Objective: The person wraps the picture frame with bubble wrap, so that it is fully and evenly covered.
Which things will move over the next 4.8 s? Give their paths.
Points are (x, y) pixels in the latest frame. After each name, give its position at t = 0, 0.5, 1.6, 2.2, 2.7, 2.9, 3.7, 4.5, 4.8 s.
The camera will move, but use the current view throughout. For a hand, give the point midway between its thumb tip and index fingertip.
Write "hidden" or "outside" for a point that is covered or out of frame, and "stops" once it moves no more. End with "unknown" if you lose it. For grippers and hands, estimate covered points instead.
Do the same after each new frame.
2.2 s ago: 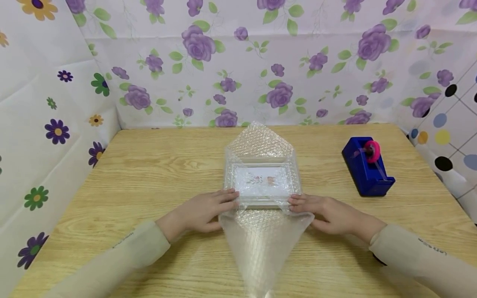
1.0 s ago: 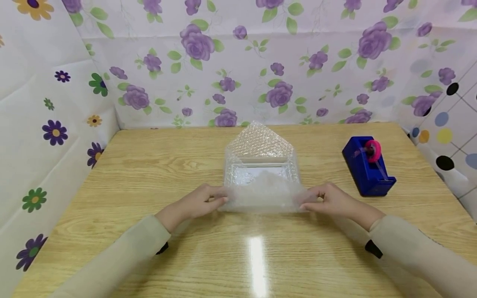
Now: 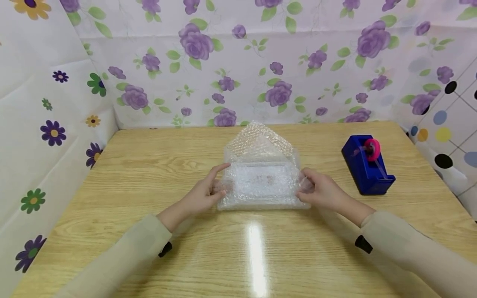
left hand: (227, 179) (228, 190) (229, 193) (229, 195) (230, 194) (229, 196) (229, 180) (230, 183) (237, 186)
right hand: (294, 189) (292, 187) (290, 182) (286, 185) (287, 185) (287, 185) (286, 177) stops

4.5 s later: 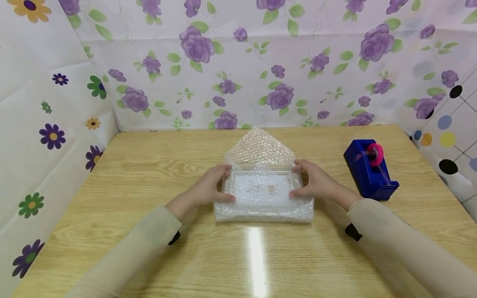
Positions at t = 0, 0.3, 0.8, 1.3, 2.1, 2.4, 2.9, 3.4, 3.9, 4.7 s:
clear bubble wrap sheet: (263, 182) (263, 182) (264, 181) (264, 182) (265, 182) (263, 183) (264, 182) (265, 190) stops
left hand: (231, 187) (238, 190) (251, 198) (262, 198) unknown
right hand: (287, 180) (287, 182) (287, 181) (285, 165) (265, 139) (258, 139) (260, 144) (261, 164) (261, 174) (259, 183)

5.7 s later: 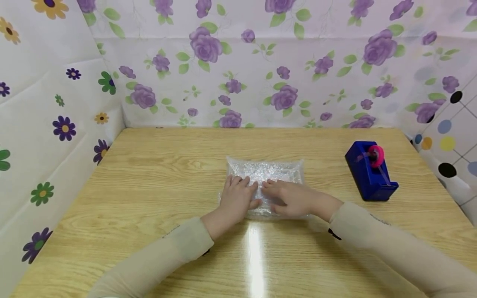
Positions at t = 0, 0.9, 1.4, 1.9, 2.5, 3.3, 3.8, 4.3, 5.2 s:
left hand: (258, 191) (235, 180) (239, 187) (247, 193) (248, 194) unknown

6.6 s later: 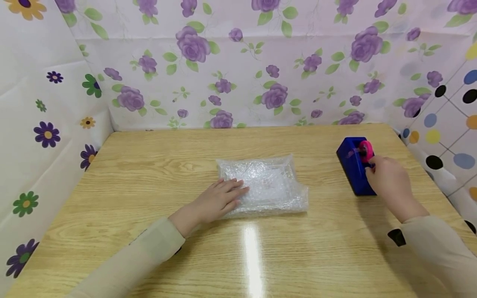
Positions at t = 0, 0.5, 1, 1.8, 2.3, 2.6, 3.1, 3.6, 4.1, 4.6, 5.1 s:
strip of clear tape: hidden (371, 163) (374, 171) (384, 185) (384, 186) (379, 183) (379, 183) (378, 181) (378, 181) (379, 182) (376, 187)
right hand: (363, 166) (366, 167) (369, 172) (378, 190) (379, 189) (372, 184) (371, 182) stops

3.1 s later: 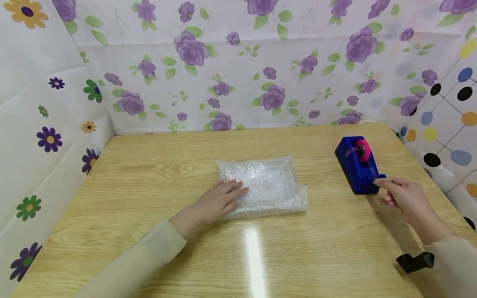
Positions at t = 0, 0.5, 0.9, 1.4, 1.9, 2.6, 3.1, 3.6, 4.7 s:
strip of clear tape: (376, 180) (376, 179) (376, 179) (377, 180) (375, 185) (371, 192) (363, 189) (343, 185) (278, 175)

